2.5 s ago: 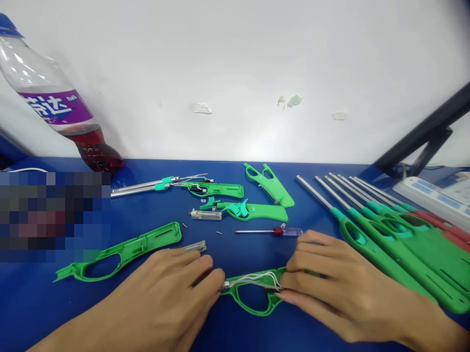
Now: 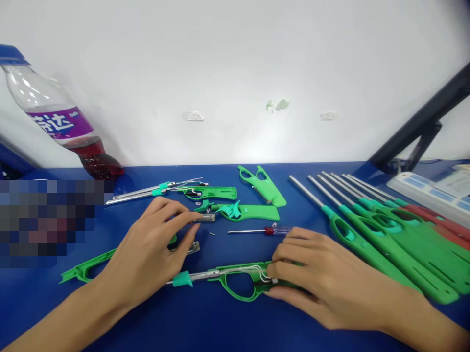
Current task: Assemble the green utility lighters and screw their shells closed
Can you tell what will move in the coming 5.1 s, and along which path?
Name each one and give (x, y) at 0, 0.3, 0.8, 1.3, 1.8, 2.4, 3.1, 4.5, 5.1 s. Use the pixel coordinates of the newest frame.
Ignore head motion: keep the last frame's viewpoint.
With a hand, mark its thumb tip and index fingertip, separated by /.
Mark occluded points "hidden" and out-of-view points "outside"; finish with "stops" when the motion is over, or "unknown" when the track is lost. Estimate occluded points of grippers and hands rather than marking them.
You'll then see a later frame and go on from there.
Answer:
metal nozzle tube with wires: (189, 278) (191, 276) (191, 277) (191, 276) (191, 277) (218, 271) (153, 278) stops
teal plastic trigger: (227, 209) (227, 209) (226, 210) (214, 222) (212, 235) (247, 276) (248, 279) (250, 283) (248, 283)
left hand: (195, 222)/(205, 218) (217, 212)/(218, 208) (222, 211)/(218, 207) (204, 215)/(212, 210) (184, 235)/(209, 232) (216, 276)/(239, 272) (221, 274)/(240, 274) (222, 274)/(242, 279) (223, 273)/(245, 278)
right hand: (268, 291)/(272, 288) (268, 286)/(273, 285) (268, 290)/(272, 285) (271, 282)/(273, 285) (272, 280)/(269, 287) (270, 280)/(266, 283) (271, 280)/(267, 281) (271, 286)/(265, 282) (262, 294)/(273, 292)

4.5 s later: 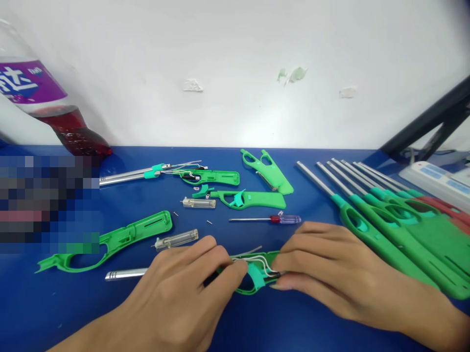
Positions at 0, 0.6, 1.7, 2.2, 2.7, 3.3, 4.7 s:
metal nozzle tube with wires: (140, 273) (139, 271) (140, 271) (142, 272) (146, 258) (152, 257) (152, 256)
teal plastic trigger: (256, 277) (254, 278) (254, 280) (255, 281) (252, 270) (252, 264) (252, 269)
left hand: (223, 266)/(245, 272) (224, 266)/(249, 271) (221, 271)/(247, 277) (221, 276)/(247, 279) (218, 259)/(246, 264) (213, 255)/(245, 259) (245, 273)/(249, 265)
right hand: (281, 282)/(272, 276) (270, 290)/(281, 287) (273, 300)/(281, 297) (278, 299)/(283, 303) (268, 290)/(275, 281) (267, 273)/(268, 266) (268, 283)/(281, 277)

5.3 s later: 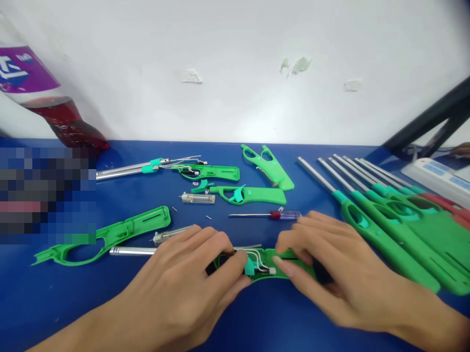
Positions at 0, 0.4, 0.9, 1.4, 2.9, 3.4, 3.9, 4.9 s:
metal nozzle tube with wires: (148, 251) (148, 252) (148, 251) (147, 253) (133, 251) (138, 248) (143, 250) (145, 250)
left hand: (245, 271)/(246, 264) (245, 270)/(246, 266) (245, 270)/(244, 267) (244, 266)/(242, 266) (203, 248)/(236, 236) (213, 252)/(236, 242) (228, 250)/(237, 254) (228, 251)/(237, 255)
right hand: (281, 256)/(277, 257) (275, 259)/(281, 270) (274, 259)/(277, 271) (274, 258)/(276, 272) (264, 273)/(259, 245) (268, 270)/(255, 240) (268, 271)/(259, 247) (268, 270)/(259, 246)

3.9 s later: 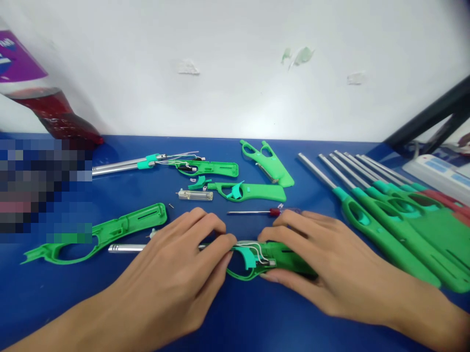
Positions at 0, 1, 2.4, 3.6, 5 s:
metal nozzle tube with wires: (138, 248) (140, 249) (182, 252) stops
clear fuel tank: (196, 196) (196, 196) (198, 195) (213, 198) (268, 234)
left hand: (226, 248)/(235, 252) (226, 249)/(235, 254) (192, 203)/(207, 195) (200, 200)/(207, 194) (196, 197)/(208, 189)
right hand: (267, 270)/(258, 245) (268, 269)/(258, 244) (274, 245)/(266, 245) (285, 236)/(272, 231) (283, 237)/(266, 227)

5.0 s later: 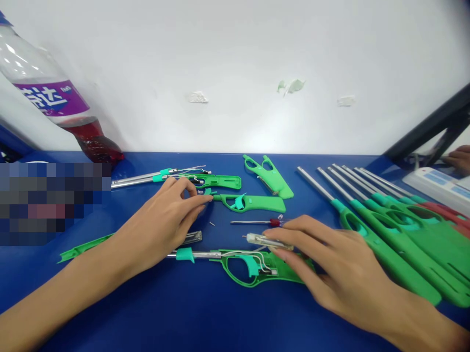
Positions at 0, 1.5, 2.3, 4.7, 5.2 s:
metal nozzle tube with wires: (192, 255) (192, 255) (192, 255) (192, 255) (160, 250)
clear fuel tank: (267, 241) (264, 242) (272, 235) hidden (309, 229)
left hand: (203, 207)/(213, 200) (206, 215)/(203, 222) (230, 249)/(236, 250) (234, 278)/(249, 290) (250, 268)/(247, 250)

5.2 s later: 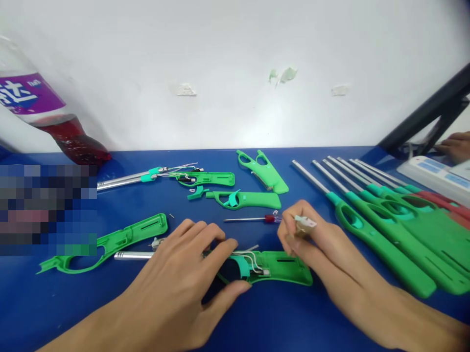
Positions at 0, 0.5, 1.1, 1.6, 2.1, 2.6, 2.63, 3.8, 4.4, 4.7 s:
green lighter shell half: (267, 265) (261, 267) (260, 284) (263, 279) (263, 281) stops
metal nozzle tube with wires: (147, 255) (132, 280) (141, 281) (137, 282) stops
teal plastic trigger: (243, 266) (243, 270) (245, 286) stops
clear fuel tank: (304, 226) (289, 254) (312, 271) (293, 224) (268, 257) (268, 258) (268, 258) (271, 261) (271, 263) (271, 265)
left hand: (243, 269)/(240, 250) (246, 275)/(243, 259) (238, 265)/(248, 268) (234, 262)/(251, 261) (238, 261)/(251, 263) (237, 263)/(251, 265) (237, 263)/(250, 265) (238, 265)/(250, 269) (233, 262)/(248, 268) (232, 267)/(241, 283)
right hand: (288, 225)/(292, 250) (265, 250)/(273, 261) (261, 265)/(297, 282) (289, 238)/(272, 233) (270, 254)/(263, 267) (268, 254)/(260, 265) (268, 255)/(260, 265) (270, 263)/(261, 272) (265, 267)/(254, 269) (264, 268)/(255, 271)

